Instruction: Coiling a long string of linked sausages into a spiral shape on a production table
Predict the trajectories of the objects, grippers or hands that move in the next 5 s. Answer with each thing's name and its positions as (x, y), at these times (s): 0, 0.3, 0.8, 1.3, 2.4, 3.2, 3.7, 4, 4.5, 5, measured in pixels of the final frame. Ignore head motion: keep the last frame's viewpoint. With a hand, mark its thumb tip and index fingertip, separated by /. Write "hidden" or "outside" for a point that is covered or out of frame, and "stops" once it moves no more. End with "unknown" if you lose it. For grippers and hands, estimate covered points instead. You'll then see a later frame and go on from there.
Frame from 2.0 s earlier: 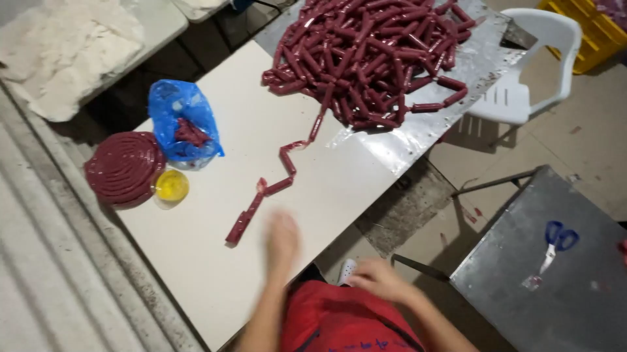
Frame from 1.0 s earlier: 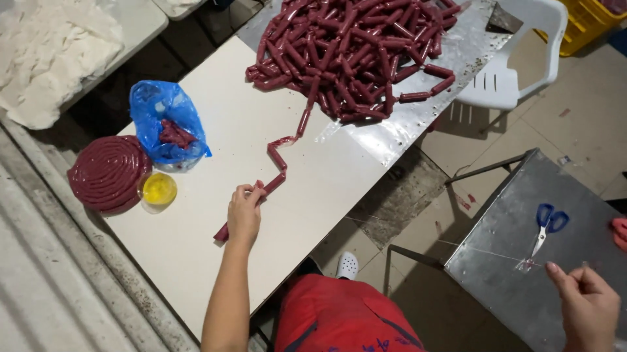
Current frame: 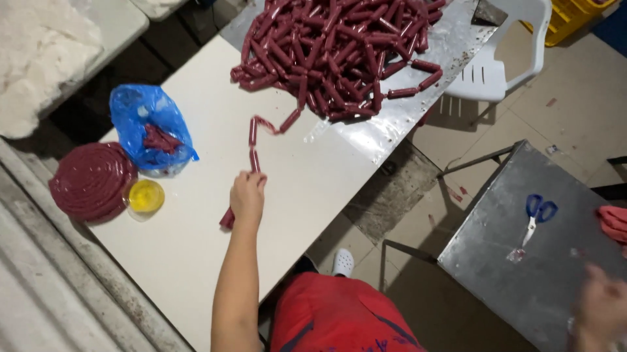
string of linked red sausages: (255, 160) (254, 158) (243, 169) (244, 172) (246, 171) (242, 176) (240, 165) (241, 163) stops
left hand: (264, 184)/(264, 179) (232, 216)/(227, 206) (284, 295)/(288, 285) (245, 222)/(239, 219) (244, 220)/(242, 218) (258, 219)/(246, 222) (245, 211)/(235, 208) (276, 282)/(266, 274) (237, 208)/(238, 209) (252, 277)/(240, 269)
right hand: (597, 272)/(598, 274) (546, 260)/(549, 276) (260, 267)/(269, 269) (390, 232)/(389, 232) (420, 254)/(438, 263) (456, 306)/(467, 330) (398, 275)/(400, 275) (278, 256)/(275, 256) (479, 256)/(481, 258) (285, 263)/(282, 264)

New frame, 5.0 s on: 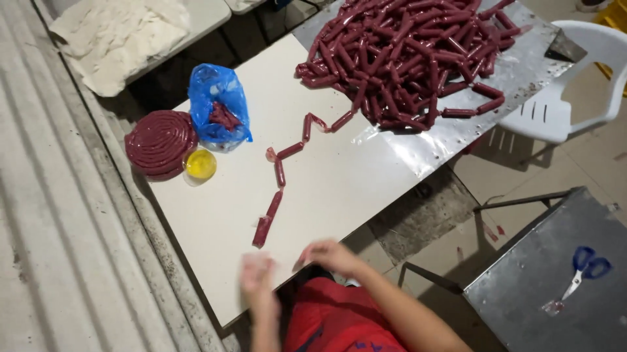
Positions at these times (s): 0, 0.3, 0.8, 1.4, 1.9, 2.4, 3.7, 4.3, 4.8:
left hand: (273, 260)/(264, 250) (280, 193)/(271, 191) (288, 176)/(281, 182) (255, 232)/(257, 237) (256, 266)/(254, 271) (268, 270)/(261, 268) (296, 189)/(283, 184) (307, 282)/(304, 271) (284, 218)/(265, 215)
right hand: (307, 252)/(304, 253) (416, 229)/(414, 225) (484, 280)/(491, 300) (401, 251)/(404, 248) (286, 268)/(258, 260) (282, 265)/(258, 261) (498, 301)/(493, 298) (299, 253)/(297, 254) (383, 260)/(382, 257)

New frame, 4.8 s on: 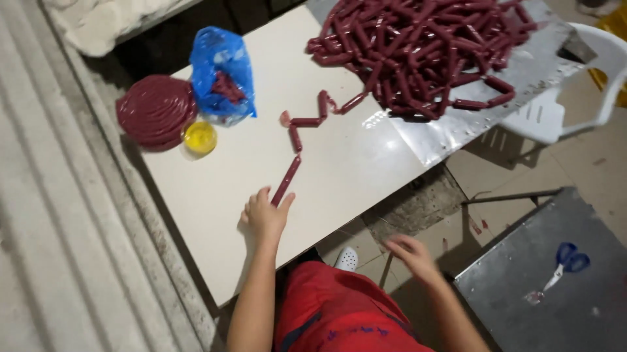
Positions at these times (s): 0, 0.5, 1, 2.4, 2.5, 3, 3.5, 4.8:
thin white tying thread: hidden hidden (357, 226) (411, 294) (411, 294) hidden hidden hidden
left hand: (289, 197)/(269, 193) (319, 235)/(326, 235) (290, 190)/(279, 185) (294, 186)/(296, 188) (294, 185)/(296, 186) (294, 186)/(296, 189) (297, 186)/(290, 187) (288, 180)/(287, 181)
right hand: (386, 245)/(385, 242) (335, 248)/(335, 253) (377, 223)/(372, 224) (431, 305)/(452, 324) (430, 304)/(450, 323) (434, 325)/(441, 339) (469, 327)/(472, 349) (487, 286)/(488, 293)

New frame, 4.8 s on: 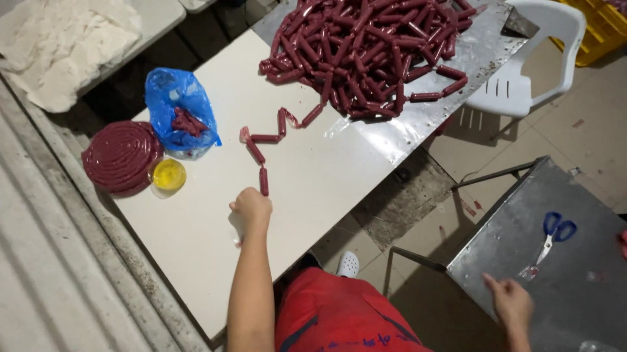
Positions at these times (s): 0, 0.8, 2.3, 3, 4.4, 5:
thin white tying thread: hidden hidden (402, 262) hidden (427, 276) (424, 276)
left hand: (261, 200)/(261, 201) (267, 211)/(253, 215) (265, 193)/(266, 196) (273, 195)/(264, 196) (268, 195)/(266, 201) (268, 202)/(265, 199)
right hand: (476, 270)/(478, 277) (342, 226)/(340, 227) (422, 266)/(441, 280) (423, 268)/(438, 282) (453, 285)/(467, 302) (445, 284)/(450, 291)

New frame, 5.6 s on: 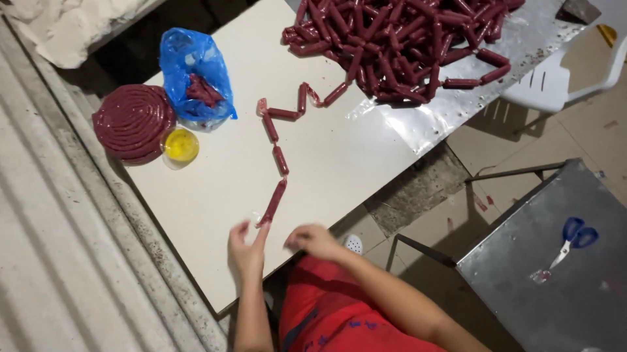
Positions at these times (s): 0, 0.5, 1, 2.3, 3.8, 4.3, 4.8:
thin white tying thread: (422, 257) (414, 246) hidden hidden hidden hidden (503, 268)
left hand: (270, 224)/(244, 221) (279, 172)/(275, 171) (321, 247)/(323, 241) (280, 185)/(278, 178) (292, 174)/(282, 172) (276, 201)/(259, 202) (281, 168)/(280, 168)
right hand: (296, 243)/(290, 242) (465, 264)/(469, 277) (314, 219)/(317, 224) (468, 244)/(468, 251) (406, 258)/(411, 262) (327, 221)/(324, 222) (559, 282)/(578, 311)

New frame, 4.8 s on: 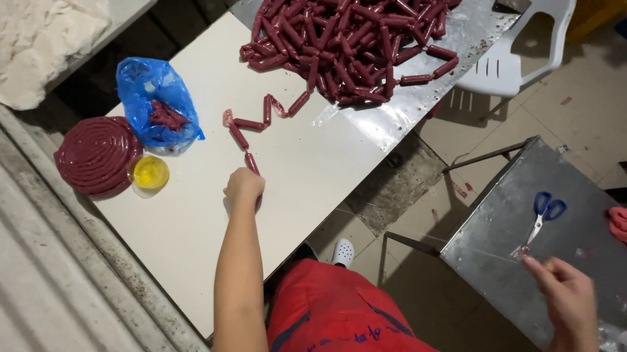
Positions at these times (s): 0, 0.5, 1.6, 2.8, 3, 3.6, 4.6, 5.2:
thin white tying thread: (480, 250) hidden hidden hidden (337, 231) (359, 247) hidden hidden
left hand: (254, 183)/(254, 183) (255, 231)/(249, 221) (261, 224)/(242, 221) (259, 216)/(245, 206) (260, 211)/(255, 206) (262, 214)/(256, 212) (267, 212)/(266, 214) (270, 213)/(264, 213)
right hand: (532, 256)/(553, 282) (428, 255)/(440, 266) (304, 239)/(303, 239) (309, 229)/(305, 234) (360, 229)/(358, 232) (386, 256)/(404, 268) (384, 274)/(402, 289) (411, 307)/(421, 325)

